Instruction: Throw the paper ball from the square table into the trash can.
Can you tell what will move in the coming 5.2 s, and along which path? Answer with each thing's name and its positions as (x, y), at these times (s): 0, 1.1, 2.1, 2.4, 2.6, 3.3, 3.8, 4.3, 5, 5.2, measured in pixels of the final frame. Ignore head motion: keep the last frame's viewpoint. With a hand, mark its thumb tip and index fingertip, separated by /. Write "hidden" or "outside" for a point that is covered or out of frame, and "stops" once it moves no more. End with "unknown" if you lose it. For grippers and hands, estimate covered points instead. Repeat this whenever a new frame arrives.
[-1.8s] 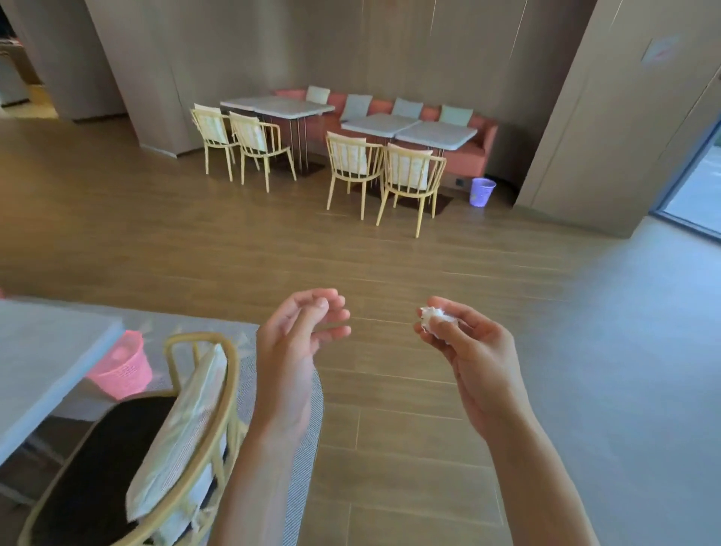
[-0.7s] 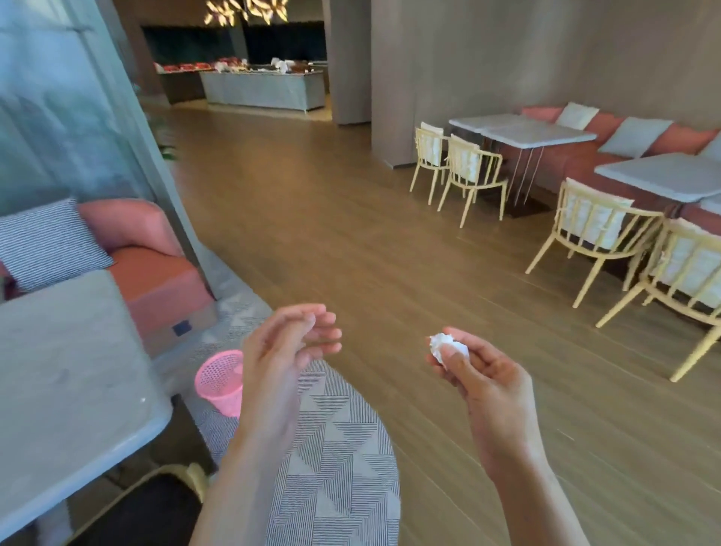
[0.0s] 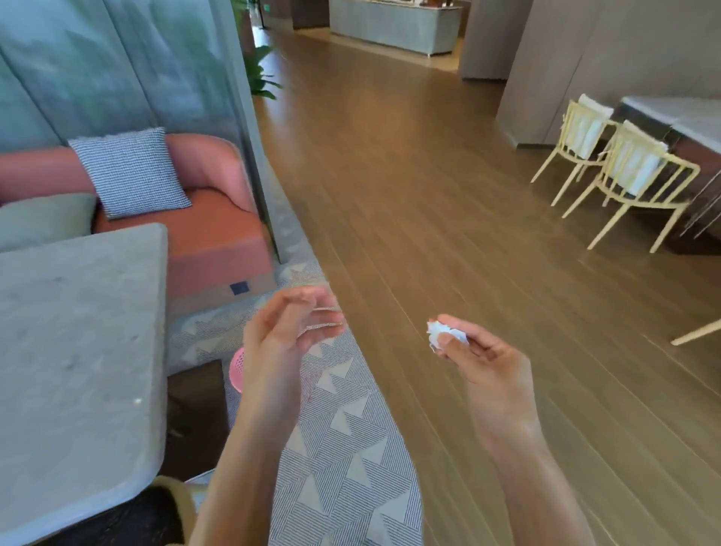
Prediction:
crumpled white paper ball: (445, 335) (287, 216) (257, 323) (263, 335) (259, 342) hidden hidden hidden hidden hidden
left hand: (311, 297)/(328, 299) (237, 230)/(246, 224) (262, 323)/(263, 324) (266, 337)/(264, 339) (266, 337)/(263, 341) (207, 301)/(202, 296) (223, 309)/(203, 317) (411, 511)/outside unknown
right hand: (440, 337)/(439, 321) (289, 219)/(283, 209) (262, 321)/(256, 320) (266, 334)/(262, 335) (265, 336)/(261, 342) (201, 292)/(194, 294) (179, 281)/(171, 291) (224, 446)/(214, 499) unknown

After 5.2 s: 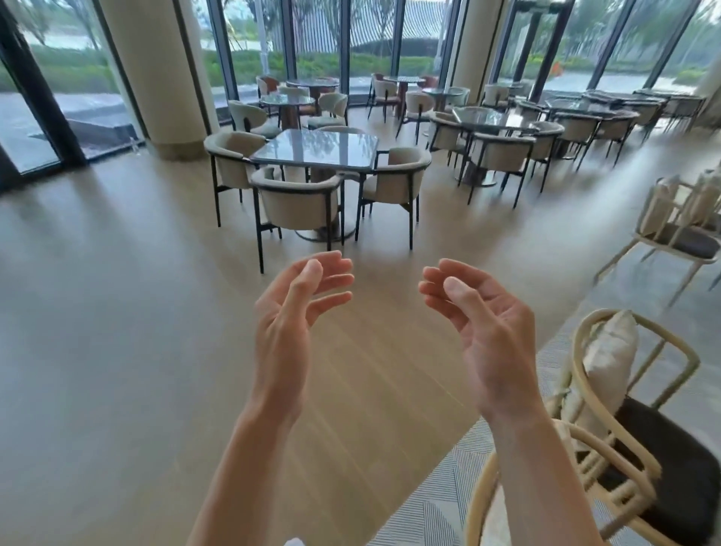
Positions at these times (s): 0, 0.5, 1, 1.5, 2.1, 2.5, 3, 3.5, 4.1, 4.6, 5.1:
left hand: (312, 265)/(342, 259) (338, 140)/(353, 144) (384, 109)/(394, 112) (407, 83)/(415, 84) (446, 74)/(451, 75) (479, 72)/(484, 73) (508, 79)/(512, 79) (547, 77)/(550, 79) (581, 76)/(585, 77) (607, 74)/(610, 74) (626, 80)/(628, 80)
right hand: (448, 285)/(441, 268) (423, 162)/(415, 161) (445, 122)/(439, 123) (450, 93)/(446, 95) (477, 89)/(473, 87) (509, 85)/(505, 83) (535, 85)/(533, 84) (567, 83)/(564, 82) (604, 77)/(601, 76) (622, 77)/(620, 76) (642, 83)/(640, 82)

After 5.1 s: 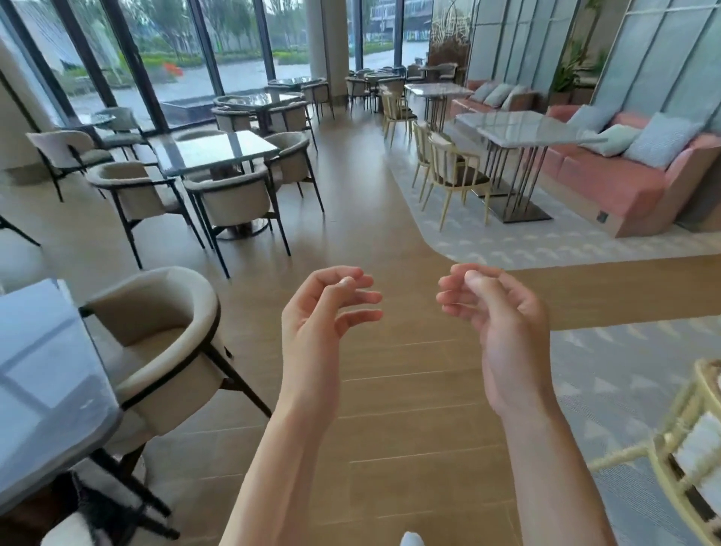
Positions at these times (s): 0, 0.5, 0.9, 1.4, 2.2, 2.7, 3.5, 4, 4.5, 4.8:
left hand: (348, 286)/(364, 278) (343, 144)/(353, 142) (349, 112)/(355, 112) (356, 104)/(361, 102) (359, 90)/(361, 88) (362, 79)/(365, 78) (354, 72)/(356, 71) (351, 63)/(353, 63) (344, 56)/(345, 57) (341, 50)/(342, 50)
right hand: (466, 277)/(450, 275) (404, 148)/(395, 148) (387, 110)/(381, 111) (384, 103)/(380, 104) (376, 84)/(373, 85) (380, 77)/(377, 78) (367, 74)/(365, 73) (360, 65)/(358, 64) (352, 59)/(350, 58) (346, 50)/(345, 50)

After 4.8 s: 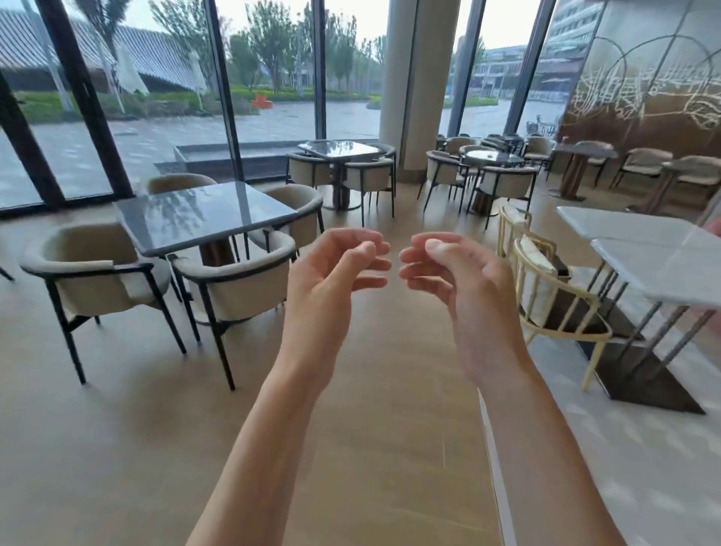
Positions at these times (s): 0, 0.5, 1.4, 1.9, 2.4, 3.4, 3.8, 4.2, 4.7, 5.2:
left hand: (365, 249)/(378, 246) (387, 108)/(394, 106) (415, 106)/(418, 106) (463, 103)/(466, 104) (481, 104)/(484, 104) (473, 115)/(475, 115) (473, 109)/(475, 109) (473, 114)/(475, 114) (475, 117)/(477, 116) (479, 127)/(482, 127)
right hand: (428, 248)/(410, 247) (419, 105)/(409, 105) (426, 108)/(423, 107) (473, 107)/(470, 107) (488, 109)/(485, 108) (485, 118)/(484, 118) (484, 116)/(483, 115) (484, 120)/(482, 120) (484, 121)/(484, 120) (488, 133)/(489, 132)

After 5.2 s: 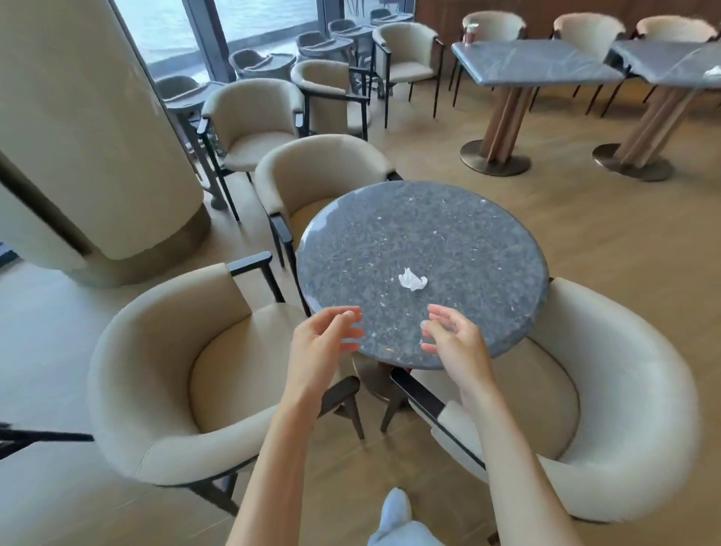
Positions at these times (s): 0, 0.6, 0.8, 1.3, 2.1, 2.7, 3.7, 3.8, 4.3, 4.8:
crumpled white paper ball: (412, 280) (412, 280) (412, 281) (446, 274) outside hidden hidden hidden hidden hidden
left hand: (345, 317)/(362, 313) (399, 273)/(400, 268) (406, 281)/(405, 278) (444, 267)/(447, 265) outside unknown
right hand: (424, 324)/(425, 308) (411, 284)/(424, 271) (407, 283)/(419, 276) (446, 272)/(446, 262) outside unknown

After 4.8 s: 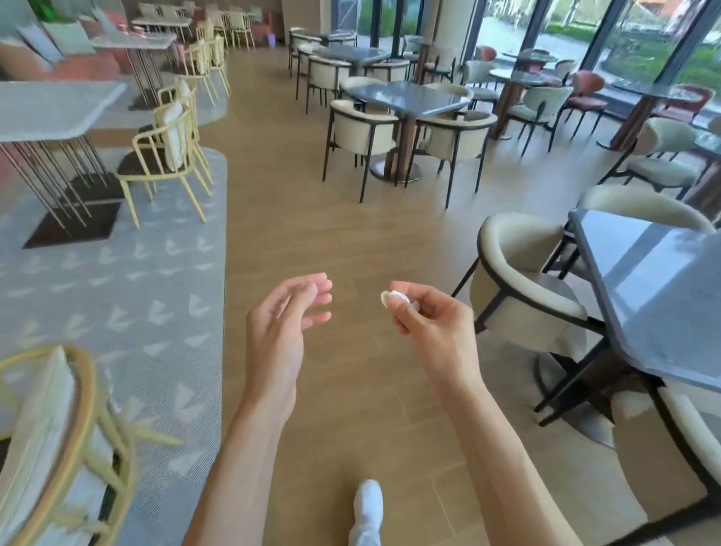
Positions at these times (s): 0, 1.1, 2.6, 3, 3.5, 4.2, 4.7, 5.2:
crumpled white paper ball: (394, 298) (282, 83) (254, 42) (265, 41) (271, 35) (271, 24) (280, 18) (277, 19)
left hand: (307, 289)/(325, 283) (238, 78)/(244, 75) (235, 39)/(239, 37) (243, 39)/(246, 38) (248, 29)/(251, 29) (257, 21)/(260, 21) (263, 13)/(265, 11) (264, 14)/(265, 14)
right hand: (389, 298)/(388, 293) (283, 82)/(282, 83) (256, 40)/(255, 40) (266, 39)/(265, 39) (272, 34)/(271, 32) (272, 24)/(270, 22) (281, 18)/(280, 16) (277, 19)/(276, 17)

